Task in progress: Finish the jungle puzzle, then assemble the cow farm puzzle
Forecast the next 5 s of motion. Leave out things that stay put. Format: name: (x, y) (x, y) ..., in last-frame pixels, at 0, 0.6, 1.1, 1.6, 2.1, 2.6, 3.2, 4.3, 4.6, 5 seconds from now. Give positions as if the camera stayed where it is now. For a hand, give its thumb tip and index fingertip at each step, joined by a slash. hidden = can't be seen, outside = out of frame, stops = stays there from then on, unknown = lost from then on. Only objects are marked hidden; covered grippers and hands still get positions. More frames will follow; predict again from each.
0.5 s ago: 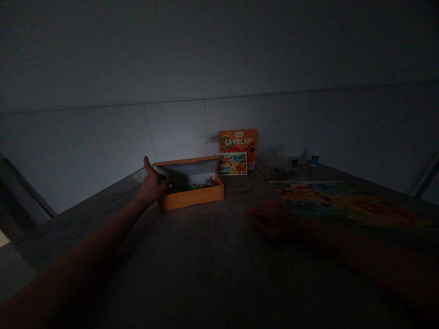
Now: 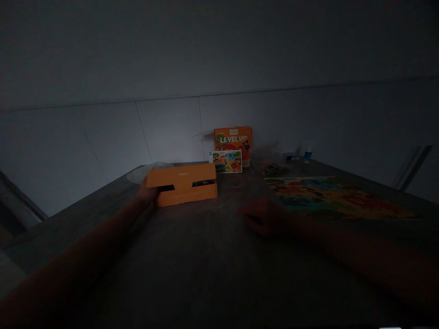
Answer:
orange cardboard box with hinged lid: (184, 185) (197, 193) (218, 196) (220, 204) (218, 204) (219, 205) (215, 197) (217, 187) stops
bunch of cow farm puzzle pieces: (196, 189) (198, 196) (217, 207) (222, 212) (222, 212) (220, 218) (214, 210) (218, 212) (216, 212) (213, 213)
left hand: (166, 180)/(165, 177) (172, 176)/(172, 184) (194, 181)/(195, 185) (197, 184)/(198, 192) (197, 184)/(200, 191) (197, 183)/(198, 191) (191, 179)/(194, 182) (185, 173)/(187, 175) stops
right hand: (247, 218)/(237, 218) (251, 225)/(241, 227) (247, 218)/(240, 222) (252, 198)/(245, 198) (249, 202)/(242, 195) (245, 207)/(241, 192) (231, 213)/(231, 199) (250, 200)/(231, 201) unknown

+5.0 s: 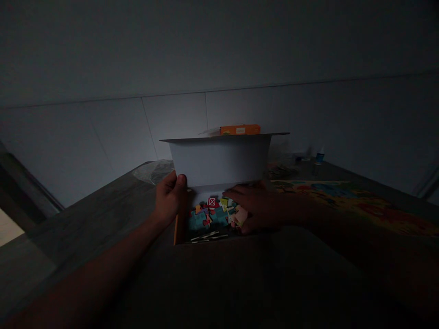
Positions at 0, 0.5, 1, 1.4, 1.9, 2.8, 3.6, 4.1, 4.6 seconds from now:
orange cardboard box with hinged lid: (221, 189) (221, 189) (222, 188) (222, 188) (225, 188) (228, 188) stops
bunch of cow farm puzzle pieces: (217, 216) (215, 218) (208, 221) (207, 223) (205, 222) (205, 226) (206, 227) (206, 225) (206, 220)
right hand: (244, 228)/(223, 197) (230, 237)/(230, 207) (213, 241)/(219, 212) (207, 247)/(213, 209) (209, 231)/(209, 211) (205, 244)/(206, 214) (206, 250)/(202, 211) (208, 245)/(204, 212) (206, 236)/(207, 210)

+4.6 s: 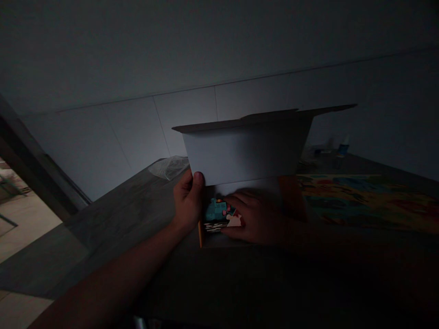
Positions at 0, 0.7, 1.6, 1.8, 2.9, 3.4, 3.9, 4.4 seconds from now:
bunch of cow farm puzzle pieces: (222, 215) (222, 216) (224, 217) (224, 217) (228, 216) (229, 207) (228, 216) (226, 221)
right hand: (223, 230)/(223, 205) (225, 227)/(230, 210) (225, 231)/(231, 210) (226, 232)/(233, 212) (231, 229)/(236, 211) (232, 221)/(236, 201) (234, 227)/(236, 214) (239, 234)/(234, 218)

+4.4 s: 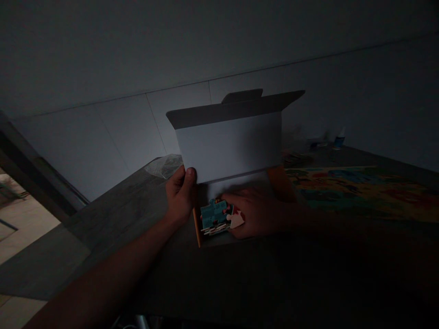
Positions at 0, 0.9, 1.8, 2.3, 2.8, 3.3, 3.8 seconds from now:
orange cardboard box with hinged lid: (234, 175) (235, 175) (235, 174) (236, 171) (219, 170) (202, 167) (190, 161)
bunch of cow farm puzzle pieces: (220, 217) (219, 218) (223, 203) (228, 189) (231, 172) (231, 218) (240, 224)
yellow-green puzzle piece: hidden hidden hidden hidden hidden (227, 181) (221, 172)
left hand: (195, 169)/(198, 178) (196, 169)/(199, 176) (196, 169)/(198, 179) (197, 169)/(199, 181) (188, 164)/(187, 178) (171, 161)/(172, 173) (161, 159)/(163, 173)
right hand: (233, 229)/(227, 213) (227, 234)/(224, 213) (225, 220)/(229, 199) (225, 209)/(231, 184) (230, 191)/(235, 175) (235, 230)/(239, 213) (228, 210)/(234, 201)

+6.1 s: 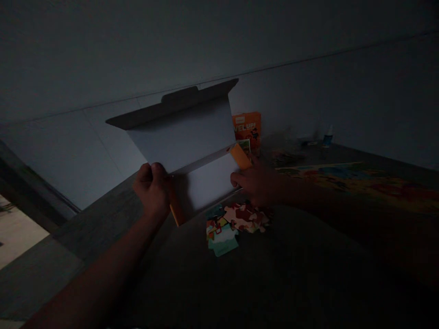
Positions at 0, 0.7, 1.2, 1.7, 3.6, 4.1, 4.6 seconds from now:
orange cardboard box with hinged lid: (195, 163) (185, 155) (179, 161) (177, 160) hidden (331, 162) (331, 162)
yellow-green puzzle piece: hidden hidden (233, 189) (231, 200) stops
left hand: (162, 161)/(159, 181) (149, 159)/(153, 175) (146, 162)/(150, 175) (148, 168)/(150, 174) unknown
right hand: (249, 193)/(239, 188) (233, 178)/(231, 180) (235, 181)/(234, 184) (233, 177)/(223, 164) unknown

